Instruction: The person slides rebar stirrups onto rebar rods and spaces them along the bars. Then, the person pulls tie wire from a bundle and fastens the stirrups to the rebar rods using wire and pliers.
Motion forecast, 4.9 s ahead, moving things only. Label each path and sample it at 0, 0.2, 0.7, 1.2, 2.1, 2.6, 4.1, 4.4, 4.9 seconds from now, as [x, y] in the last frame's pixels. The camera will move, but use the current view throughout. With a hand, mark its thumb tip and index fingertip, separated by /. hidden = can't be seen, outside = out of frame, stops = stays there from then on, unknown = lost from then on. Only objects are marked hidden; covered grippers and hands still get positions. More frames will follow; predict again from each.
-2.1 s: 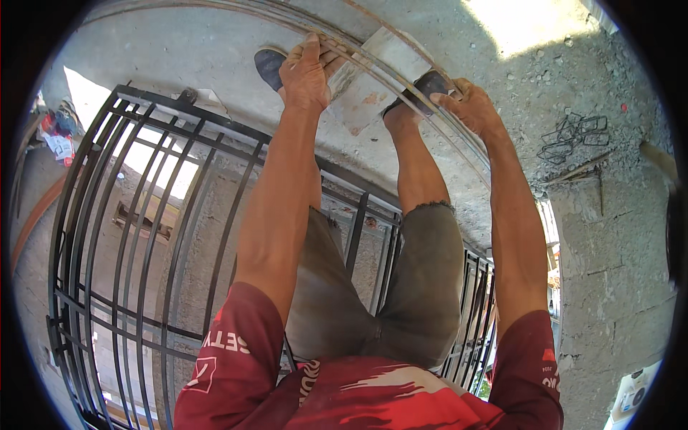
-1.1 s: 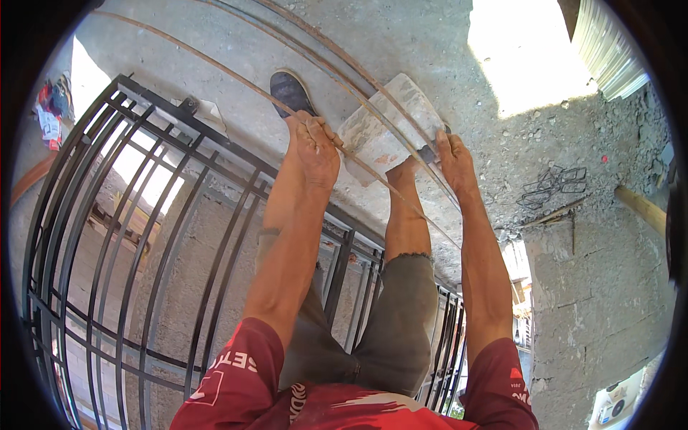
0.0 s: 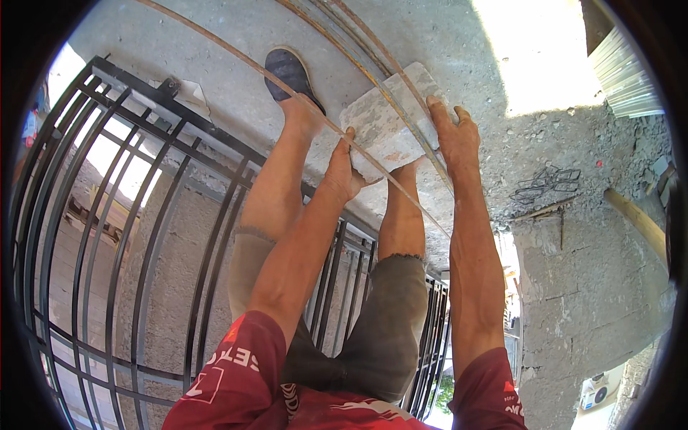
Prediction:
pale concrete block: [393, 120] [395, 121] [393, 121] [424, 115] [464, 92] [427, 100] stops
long rusty rebar rod: [365, 155] [366, 157] [367, 156] [396, 143] [444, 101] [404, 120] [392, 124] hidden hidden
long gray rebar rod: [398, 110] [396, 112] [398, 110] [436, 95] [476, 80] [431, 92] hidden hidden hidden
long rusty rebar rod: [410, 86] [407, 87] [411, 88] [450, 77] [498, 67] [449, 80] [462, 88] [464, 82] [453, 5]
left hand: [349, 126]/[369, 131] [356, 121]/[376, 127] [360, 118]/[380, 121] [385, 112]/[405, 114] [428, 79]/[444, 88] [392, 97]/[409, 102] [386, 118]/[383, 119] [359, 140]/[345, 123] [106, 68]/[132, 54]
right hand: [431, 102]/[459, 113] [430, 104]/[459, 116] [433, 103]/[457, 110] [469, 97]/[484, 105] [514, 76]/[522, 87] [470, 83]/[487, 91] [476, 136]/[481, 144] [473, 148]/[496, 142] [450, 249]/[463, 241]

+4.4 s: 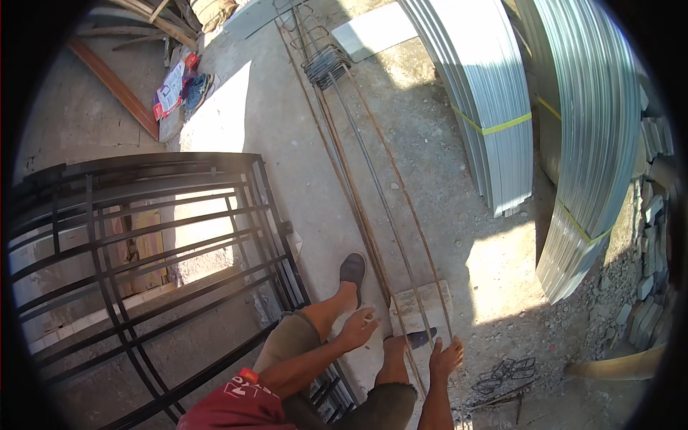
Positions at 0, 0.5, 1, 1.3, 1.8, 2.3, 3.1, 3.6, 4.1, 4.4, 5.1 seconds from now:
long rusty rebar rod: [443, 302] [447, 257] stops
bunch of rebar stirrups: [326, 67] [326, 67] [326, 67] [321, 67] [342, 103] [344, 102] [344, 102] [344, 102] [344, 102] [344, 102] [331, 90]
rectangular rebar stirrup: hidden hidden hidden hidden [346, 91] [343, 84] [338, 78] stops
left hand: [381, 320]/[376, 311] [304, 210]/[311, 212] [264, 141]/[268, 149] [305, 72]/[319, 83] [322, 99]/[342, 107] [324, 74]/[329, 87] [323, 91]/[323, 86] [322, 90]/[322, 89] [322, 92]/[319, 87] [320, 92]/[319, 86] [324, 95]/[323, 103]
right hand: [441, 342]/[458, 339] [413, 395]/[423, 395] [383, 95]/[397, 101] [338, 45]/[349, 53] [363, 85]/[372, 89] [341, 73]/[367, 62] [350, 74]/[352, 64] [352, 70]/[348, 63] [352, 64]/[351, 58] [356, 54]/[359, 54] [359, 78]/[382, 91]

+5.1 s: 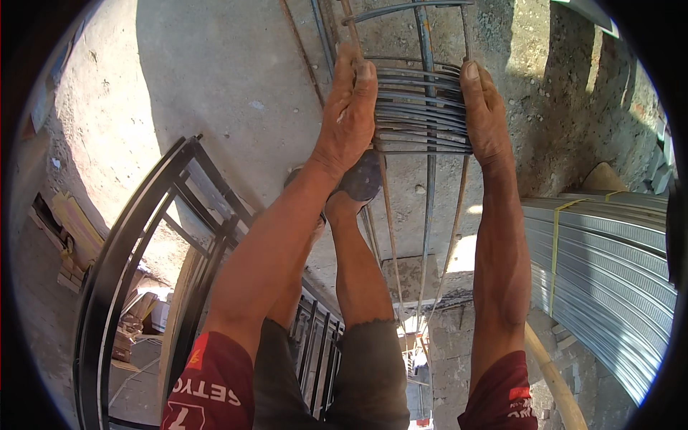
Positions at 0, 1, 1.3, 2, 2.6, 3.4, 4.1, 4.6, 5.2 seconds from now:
bunch of rebar stirrups: [419, 107] [422, 256] [418, 264] [424, 251] [411, 253] [429, 255] stops
left hand: [371, 72]/[339, 49] [389, 241]/[381, 221] [313, 11]/[316, 18] [400, 183]/[386, 158] [405, 238]/[380, 210] [187, 315]/[185, 302] [149, 102]/[151, 80] unknown
right hand: [471, 64]/[469, 64] [445, 252]/[458, 237] [497, 21]/[485, 24] [443, 176]/[466, 157] [424, 255]/[452, 241] [471, 310]/[478, 296] [418, 367]/[418, 356] outside [308, 402]/[304, 391]

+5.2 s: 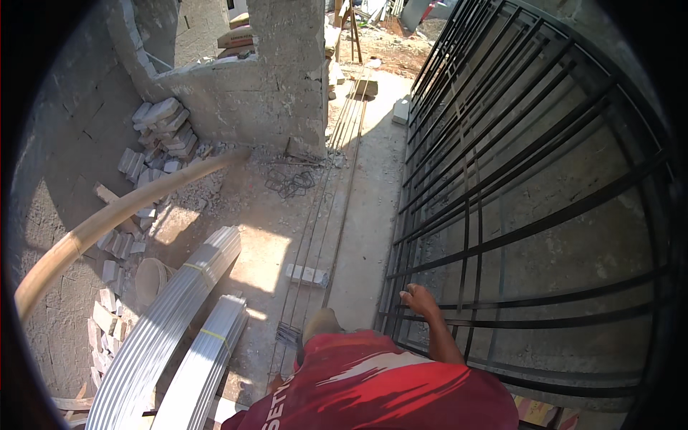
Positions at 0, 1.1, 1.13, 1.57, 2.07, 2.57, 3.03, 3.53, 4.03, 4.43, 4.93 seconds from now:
left hand: [280, 368]/[270, 368] [304, 177]/[305, 183] [304, 169]/[305, 176] [320, 152]/[320, 160] [327, 123]/[327, 130] [319, 120]/[319, 125] [345, 102]/[342, 104] [356, 81]/[355, 87] [346, 76]/[343, 81] [353, 75]/[351, 79] [353, 73]/[351, 78]
right hand: [400, 295]/[407, 287] [385, 274]/[389, 270] [381, 269]/[385, 265] [414, 205]/[416, 202] [429, 110]/[431, 116] [428, 62]/[428, 66] [439, 52]/[442, 57] [464, 91]/[465, 90] [463, 89]/[468, 94] [469, 91]/[475, 93] [469, 86]/[474, 87]

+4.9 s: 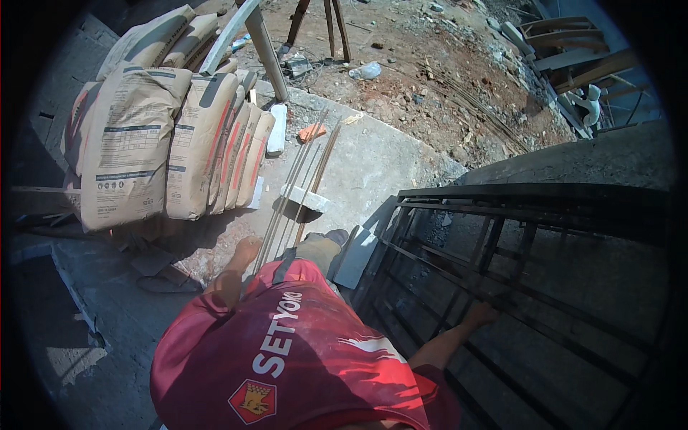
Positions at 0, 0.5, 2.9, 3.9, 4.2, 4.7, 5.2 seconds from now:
bundle of dark tie wire: hidden [505, 334] [466, 273] [209, 381] outside outside outside
left hand: [260, 241]/[259, 243] [278, 235]/[275, 240] [290, 213]/[289, 212] [222, 361]/[211, 360] [228, 425]/[233, 425] outside outside
right hand: [489, 296]/[497, 295] [549, 351]/[539, 359] unknown

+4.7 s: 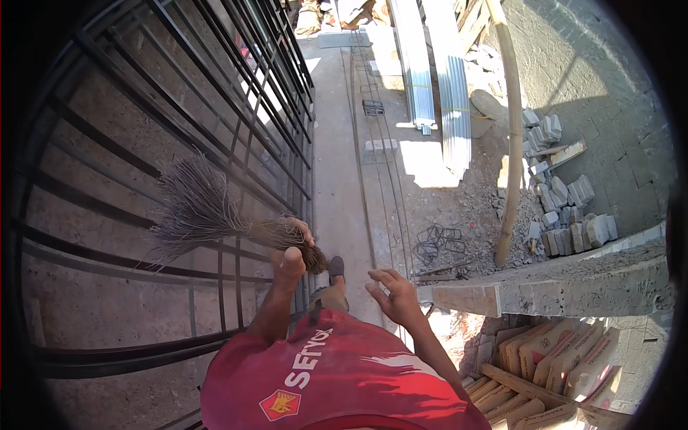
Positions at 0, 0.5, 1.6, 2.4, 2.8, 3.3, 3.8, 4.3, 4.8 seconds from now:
bundle of dark tie wire: [258, 230] [267, 121] [351, 70] [370, 57] [370, 58] [363, 66] [361, 68] [372, 68] [374, 58]
left hand: [296, 255]/[301, 228] [270, 119]/[306, 119] [313, 34]/[342, 42] [357, 37]/[380, 51] [358, 42]/[380, 55] [349, 45]/[371, 59] [349, 44]/[370, 57] [372, 48]/[382, 66] [370, 45]/[382, 60]
right hand: [371, 287]/[374, 273] [337, 166]/[340, 156] [378, 111]/[381, 111] [387, 99]/[392, 99] [387, 97]/[390, 99] [375, 95]/[380, 96] [367, 91]/[371, 94] [376, 79]/[370, 86] [388, 92]/[382, 100]

